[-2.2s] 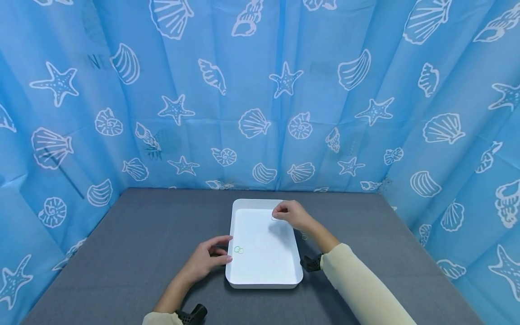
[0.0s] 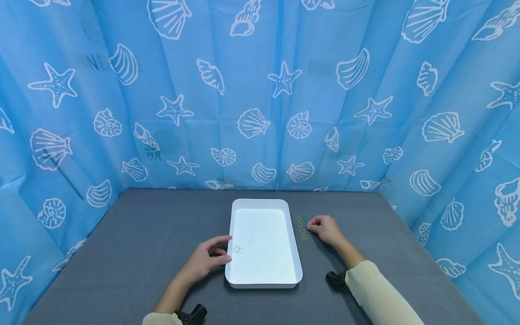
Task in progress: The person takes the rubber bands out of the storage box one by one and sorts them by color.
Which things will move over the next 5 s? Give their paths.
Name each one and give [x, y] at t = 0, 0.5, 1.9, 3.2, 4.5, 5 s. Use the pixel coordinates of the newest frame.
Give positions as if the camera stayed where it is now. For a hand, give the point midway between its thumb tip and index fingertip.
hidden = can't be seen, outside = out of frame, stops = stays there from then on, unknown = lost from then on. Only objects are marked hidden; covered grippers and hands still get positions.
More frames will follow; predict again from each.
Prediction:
right hand: [313, 228] [314, 225] [283, 203] [243, 241] [244, 250] [244, 248]

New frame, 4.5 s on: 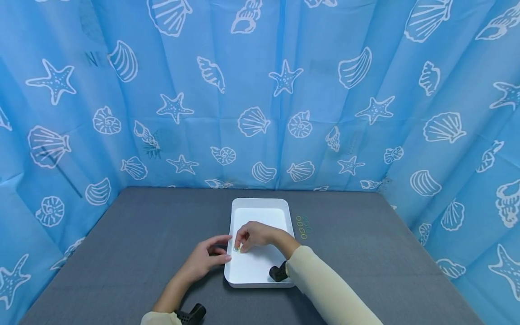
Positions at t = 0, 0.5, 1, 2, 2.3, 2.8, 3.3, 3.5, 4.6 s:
yellow rubber band: [239, 250] [239, 250] [239, 251] [239, 250] [239, 251] [239, 252] [240, 252] [241, 251] [271, 222]
right hand: [244, 249] [244, 248] [244, 248] [244, 249] [243, 252] [242, 253] [245, 250] [246, 248] [277, 222]

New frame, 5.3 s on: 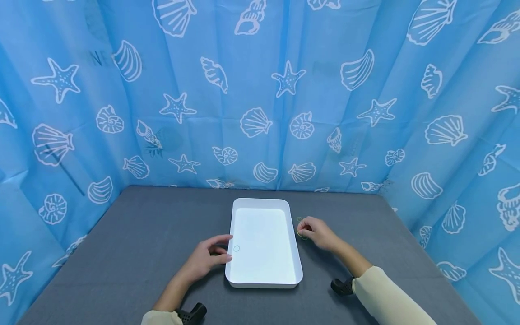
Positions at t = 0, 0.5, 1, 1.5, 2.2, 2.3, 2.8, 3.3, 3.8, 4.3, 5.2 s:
yellow rubber band: [299, 235] [305, 241] stops
right hand: [304, 232] [310, 240] [310, 241] [310, 234] [293, 216] [288, 215] [266, 220] [249, 230] [242, 243] [242, 248] [245, 247]

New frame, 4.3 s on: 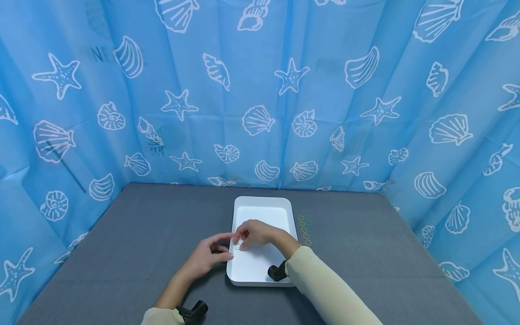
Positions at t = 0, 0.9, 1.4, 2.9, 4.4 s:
green rubber band: [237, 246] [240, 246] [244, 243] [285, 229] [313, 237]
right hand: [243, 246] [246, 245] [250, 241] [290, 227] [319, 235]

